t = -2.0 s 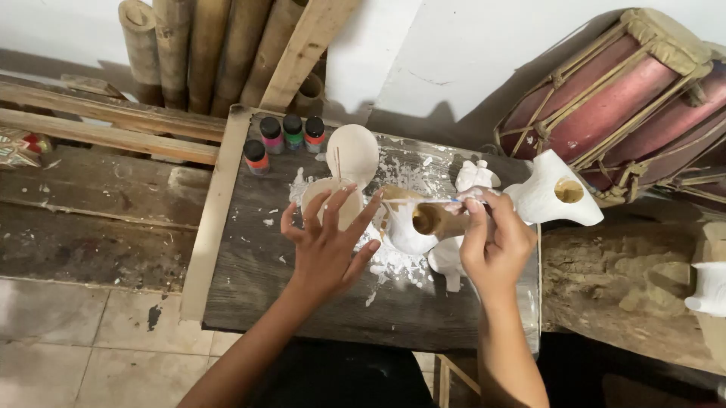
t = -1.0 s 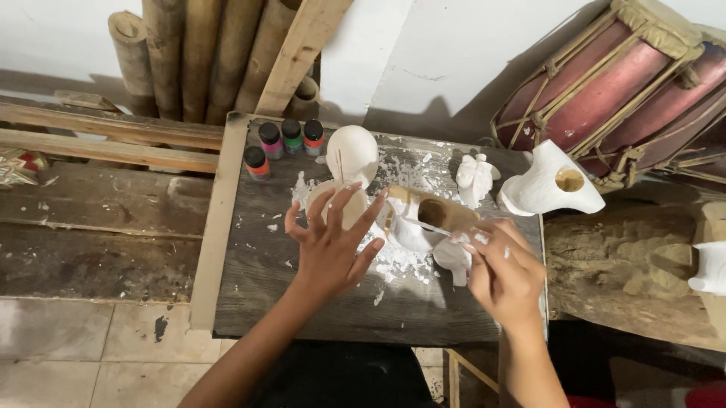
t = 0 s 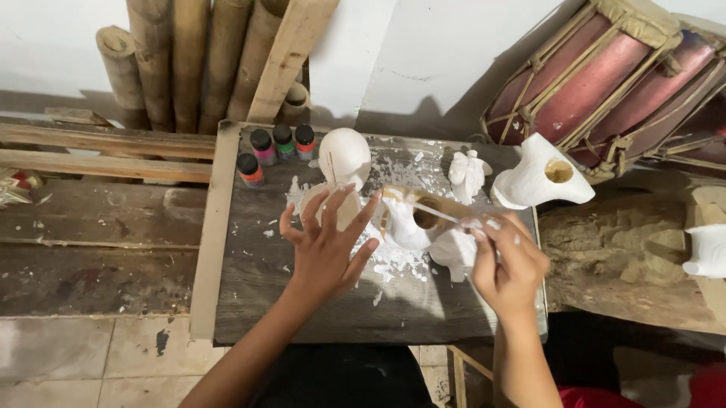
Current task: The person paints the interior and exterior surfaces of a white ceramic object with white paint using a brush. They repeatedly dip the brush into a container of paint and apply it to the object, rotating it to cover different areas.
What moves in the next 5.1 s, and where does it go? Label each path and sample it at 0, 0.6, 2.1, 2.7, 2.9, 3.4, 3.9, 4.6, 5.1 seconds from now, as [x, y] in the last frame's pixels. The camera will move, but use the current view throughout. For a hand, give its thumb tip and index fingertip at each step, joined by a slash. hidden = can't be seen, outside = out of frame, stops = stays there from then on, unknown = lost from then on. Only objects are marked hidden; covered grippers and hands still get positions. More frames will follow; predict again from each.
thin paintbrush: [440, 214] [408, 234] [453, 204] [442, 202] [444, 203] [427, 214] [431, 216] [435, 201] [436, 199]
left hand: [379, 241]/[379, 198] [346, 235]/[347, 196] [304, 239]/[321, 204] [321, 234]/[335, 202] [325, 233]/[338, 201] [360, 225]/[365, 194] [367, 227]/[368, 196] stops
right hand: [479, 225]/[466, 227] [443, 252]/[437, 251] [511, 208]/[502, 205] [489, 202]/[477, 201] [494, 201]/[482, 202] [451, 215]/[442, 218] [458, 220]/[450, 224] [468, 198]/[457, 201] [471, 199]/[462, 204]

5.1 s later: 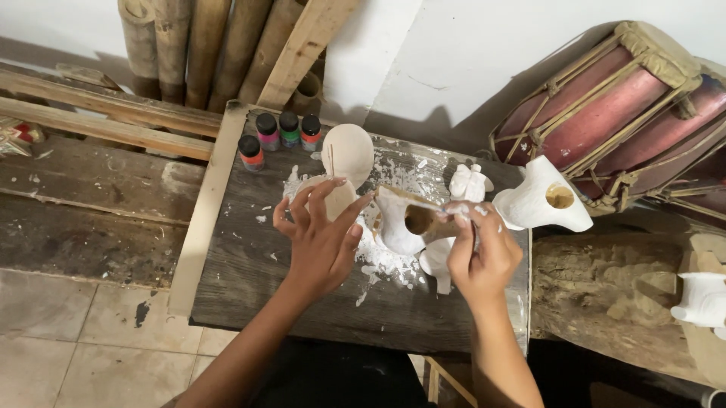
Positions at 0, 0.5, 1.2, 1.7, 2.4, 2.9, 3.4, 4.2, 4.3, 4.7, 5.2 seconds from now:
thin paintbrush: [431, 207] [429, 215] [439, 215] [453, 214] [449, 204] [451, 208] [451, 206] [443, 207] [457, 211] [440, 212] [429, 222]
right hand: [466, 213]/[456, 217] [474, 227]/[462, 230] [487, 232]/[475, 233] [505, 224]/[487, 226] [501, 208]/[487, 209] [498, 213]/[483, 213] [500, 213]/[484, 213] [497, 218]/[483, 218] [510, 225]/[496, 224] [485, 228]/[468, 221] [454, 230]/[446, 231]

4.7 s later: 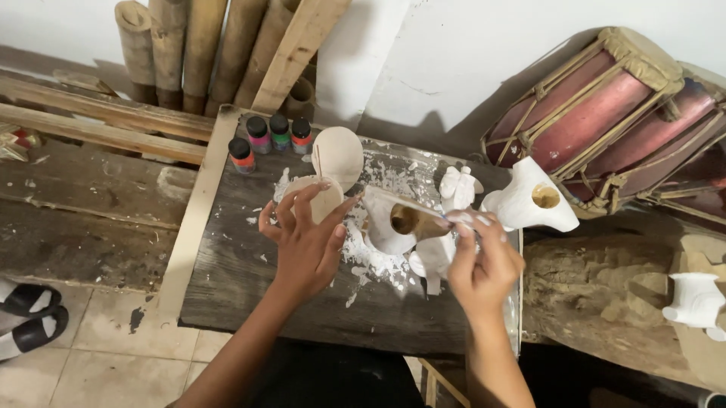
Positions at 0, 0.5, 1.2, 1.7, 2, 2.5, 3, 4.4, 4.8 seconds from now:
thin paintbrush: [422, 209] [410, 219] [378, 242] [309, 210] [306, 208] [318, 216] [406, 225] [303, 205] [341, 213]
left hand: [343, 225]/[355, 201] [343, 225]/[357, 202] [324, 233]/[318, 191] [318, 239]/[264, 176] [317, 239]/[256, 172] [314, 247]/[271, 170] [321, 247]/[247, 179] [309, 251]/[254, 188] [307, 253]/[254, 189]
right hand: [465, 224]/[449, 218] [435, 226]/[427, 227] [415, 272]/[410, 263] [310, 218]/[308, 213] [312, 219]/[306, 216] [334, 220]/[332, 210] [444, 244]/[437, 238] [303, 214]/[300, 217] [372, 215]/[361, 208]

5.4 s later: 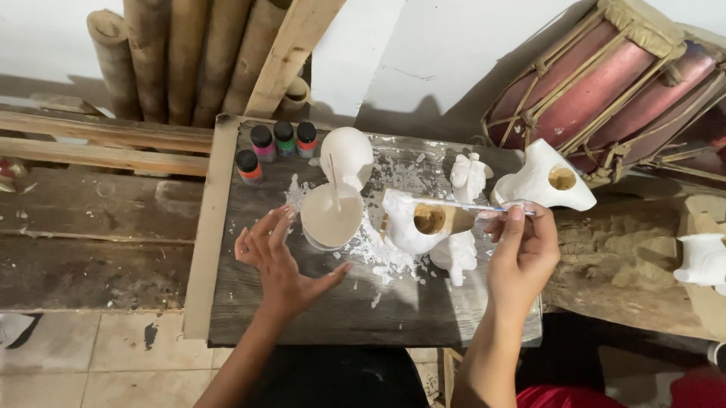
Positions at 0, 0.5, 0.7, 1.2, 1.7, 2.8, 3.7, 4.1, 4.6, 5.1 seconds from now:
thin paintbrush: [465, 206] [468, 206] [476, 209] [475, 218] [471, 216] [453, 184] [446, 186] [465, 198] [469, 204] [480, 216]
left hand: [350, 262]/[291, 215] [362, 261]/[307, 221] [368, 260]/[312, 221] [376, 257]/[326, 222] [380, 258]/[331, 226] [383, 264]/[337, 233] [381, 264]/[334, 227] [377, 262]/[335, 221] [364, 264]/[328, 218] [361, 268]/[332, 221]
right hand: [521, 211]/[513, 207] [525, 210]/[517, 205] [532, 214]/[523, 209] [527, 218]/[516, 215] [521, 212]/[509, 208] [504, 175]/[490, 176] [496, 177]/[482, 176] [507, 193]/[495, 191] [522, 208]/[512, 203] [525, 230]/[515, 224]

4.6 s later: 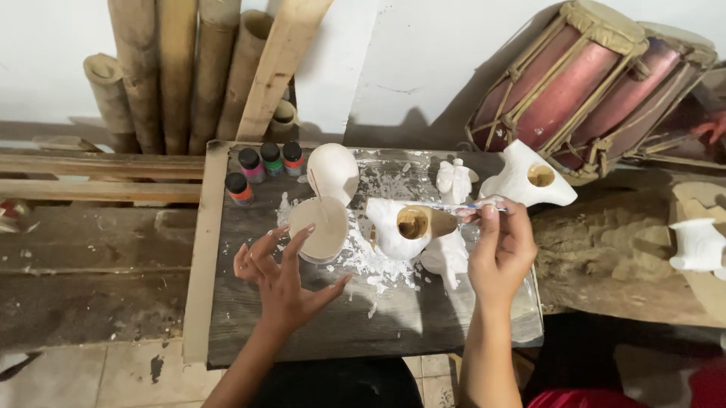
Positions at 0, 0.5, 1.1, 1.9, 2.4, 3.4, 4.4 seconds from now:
thin paintbrush: [445, 206] [456, 217] [481, 228] [485, 251] [438, 270] [338, 250] [485, 237]
white paint cup: [318, 229] [318, 229] [318, 229] [317, 231] [318, 236] [322, 244] [323, 245]
left hand: [351, 274]/[310, 231] [348, 278]/[314, 233] [347, 276]/[312, 230] [342, 260]/[285, 223] [338, 255]/[271, 225] [342, 269]/[296, 228] [359, 272]/[280, 256]
right hand: [495, 206]/[486, 202] [499, 227]/[490, 223] [532, 244]/[522, 239] [541, 271]/[531, 266] [467, 285]/[460, 281] [357, 249]/[352, 243] [540, 241]/[533, 241]

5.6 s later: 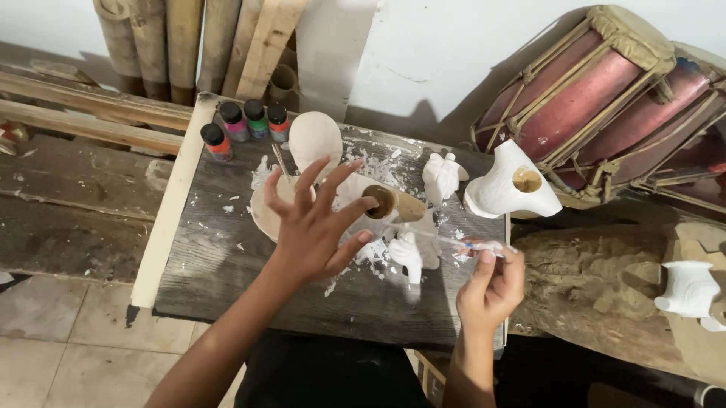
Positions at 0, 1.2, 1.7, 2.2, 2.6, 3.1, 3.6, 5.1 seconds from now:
thin paintbrush: [445, 239] [452, 203] [459, 257] [442, 251] [424, 246] [456, 225] [463, 227] [464, 217]
left hand: [373, 230]/[373, 206] [383, 225]/[367, 215] [380, 224]/[365, 220] [385, 223]/[366, 215] [385, 222]/[366, 214] [387, 224]/[366, 212] stops
right hand: [490, 253]/[483, 248] [507, 213]/[496, 209] [489, 267]/[489, 263] [475, 256]/[463, 255] [462, 251]/[452, 250] [507, 234]/[496, 231] [514, 245]/[502, 243] [518, 235]/[505, 234]

